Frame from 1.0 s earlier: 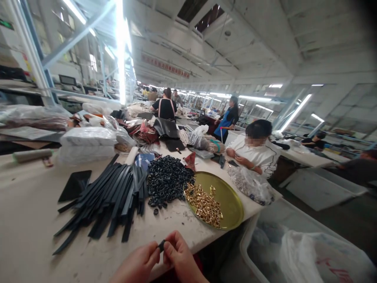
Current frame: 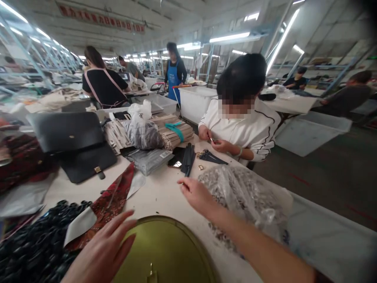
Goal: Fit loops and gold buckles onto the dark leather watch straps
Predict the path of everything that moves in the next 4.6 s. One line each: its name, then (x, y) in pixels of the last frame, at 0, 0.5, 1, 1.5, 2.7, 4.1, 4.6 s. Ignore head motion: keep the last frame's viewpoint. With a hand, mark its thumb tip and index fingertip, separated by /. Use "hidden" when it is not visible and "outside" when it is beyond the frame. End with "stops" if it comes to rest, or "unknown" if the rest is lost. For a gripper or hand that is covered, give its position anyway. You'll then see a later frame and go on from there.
dark leather watch strap with gold buckle: (208, 160) (208, 160) (209, 162) (208, 168) (183, 194) stops
dark leather watch strap with gold buckle: hidden hidden (208, 145) (208, 145) (209, 153) (192, 171) (192, 171)
dark leather watch strap with gold buckle: hidden hidden (212, 147) (212, 147) (211, 150) (193, 166) (193, 167)
left hand: (137, 233)/(140, 219) (174, 182)/(176, 175) (173, 180)/(175, 174) (172, 179)/(175, 173) (172, 179)/(175, 173) (170, 181)/(173, 176) (169, 181)/(171, 176)
right hand: (183, 186)/(177, 184) (217, 157)/(215, 156) (207, 156)/(208, 158) (205, 160)/(205, 160) (216, 160)/(218, 158) (195, 176)/(195, 178) (195, 177)/(194, 178)

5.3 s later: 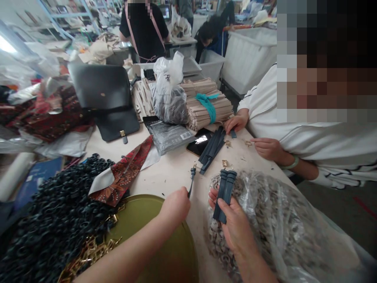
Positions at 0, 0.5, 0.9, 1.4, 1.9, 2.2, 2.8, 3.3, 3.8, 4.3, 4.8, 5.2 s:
dark leather watch strap with gold buckle: (191, 183) (194, 197) (195, 196) (193, 196) (193, 196) (192, 196) (185, 189) (191, 196) (191, 196) (191, 196) (173, 175) (169, 174)
dark leather watch strap with gold buckle: (221, 194) (220, 193) (218, 192) (217, 192) stops
dark leather watch strap with gold buckle: (227, 196) (227, 194) (225, 193) (224, 193) stops
left hand: (186, 201)/(190, 201) (199, 202)/(195, 208) (198, 203)/(194, 208) (197, 202)/(193, 207) (194, 201)/(193, 207) (194, 200)/(191, 207) (185, 203)/(181, 203) (189, 206)/(185, 200) (193, 204)/(189, 200) (192, 204)/(190, 200) (166, 185)/(169, 180) (165, 183)/(166, 180)

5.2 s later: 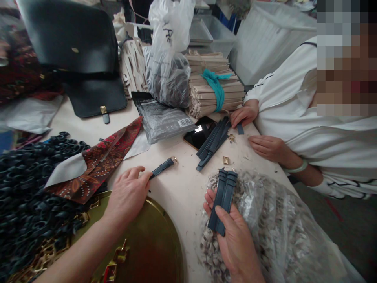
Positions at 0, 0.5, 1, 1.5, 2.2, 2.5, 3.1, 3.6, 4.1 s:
dark leather watch strap with gold buckle: (219, 199) (218, 200) (213, 196) (221, 202) (214, 201) (209, 199) (210, 203) (199, 199) (200, 195)
left hand: (150, 182)/(153, 177) (218, 216)/(209, 222) (203, 214)/(207, 217) (217, 235)/(219, 232) (213, 234)/(216, 237) (211, 213)/(209, 216) (215, 209)/(213, 219) (192, 212)/(195, 216) (191, 208)/(195, 207)
right hand: (219, 203)/(216, 194) (219, 204)/(216, 194) (222, 204)/(218, 190) (226, 203)/(217, 193) (224, 202)/(216, 193) (225, 202)/(221, 192) (223, 205)/(219, 193) (223, 216)/(220, 195) (223, 217)/(222, 195)

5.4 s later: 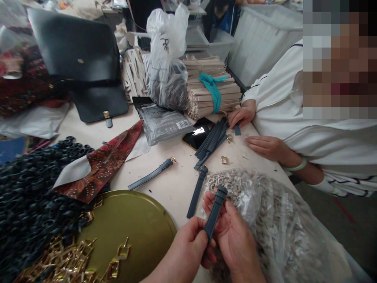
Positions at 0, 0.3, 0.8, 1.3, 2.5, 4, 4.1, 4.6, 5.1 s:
dark leather watch strap with gold buckle: (197, 192) (197, 192) (197, 192) (197, 192) (197, 192) (197, 192) (197, 192) (197, 192) (197, 203)
dark leather watch strap with gold buckle: (214, 215) (213, 215) (211, 213) (206, 215) (209, 213) (204, 233) (204, 236) (205, 207) (206, 212)
left hand: (208, 235)/(213, 236) (203, 235)/(211, 232) (195, 235)/(205, 238) (189, 240)/(200, 231) (193, 235)/(201, 226) (210, 244)/(216, 237) (211, 241)/(217, 240) (203, 212)/(205, 208) unknown
right hand: (227, 199)/(217, 194) (226, 200)/(218, 194) (222, 201)/(221, 195) (220, 204)/(220, 196) (224, 204)/(220, 199) (218, 201)/(217, 200) (217, 202)/(217, 200) (217, 203)/(218, 197) (219, 204)/(217, 197)

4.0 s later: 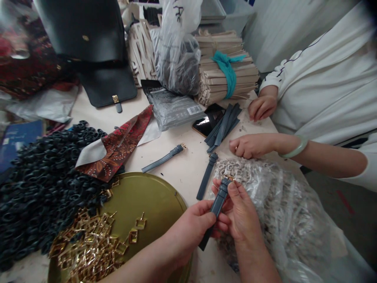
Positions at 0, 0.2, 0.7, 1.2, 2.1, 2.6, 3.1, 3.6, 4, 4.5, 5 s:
dark leather watch strap with gold buckle: (164, 159) (164, 159) (164, 159) (164, 159) (166, 158) (183, 170) (189, 177) stops
dark leather watch strap with gold buckle: (206, 176) (206, 176) (206, 176) (206, 186) (207, 206) (195, 189) (200, 180) (199, 183) stops
dark leather watch strap with gold buckle: (216, 209) (216, 211) (217, 188) (219, 192) (222, 201) (204, 181) (206, 173) stops
left hand: (224, 218)/(229, 213) (224, 215)/(230, 215) (215, 192)/(216, 189) unknown
right hand: (230, 183)/(228, 182) (230, 183)/(228, 182) (230, 184)/(230, 179) (233, 185)/(230, 179) (207, 192)/(201, 193) (192, 173)/(187, 174) (190, 169)/(186, 174) (186, 174)/(184, 176) (187, 173)/(185, 176) (186, 172)/(185, 175) (189, 173)/(186, 176)

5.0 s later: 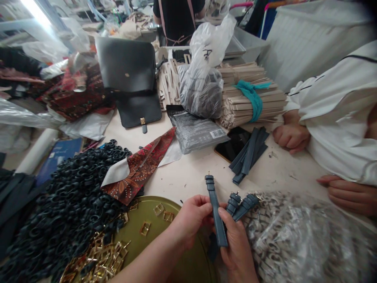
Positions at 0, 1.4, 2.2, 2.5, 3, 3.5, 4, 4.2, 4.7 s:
dark leather watch strap with gold buckle: (216, 210) (208, 201) (215, 197) (218, 197) (220, 197) (217, 199) stops
left hand: (220, 201)/(215, 206) (216, 204)/(218, 205) (214, 197)/(213, 197) (216, 188)/(215, 194) (217, 184)/(215, 193) (220, 194)/(218, 193) (222, 200)/(219, 193) (223, 205)/(220, 193) (222, 204)/(219, 190)
right hand: (219, 208)/(214, 209) (216, 207)/(219, 205) (218, 210)/(221, 207) stops

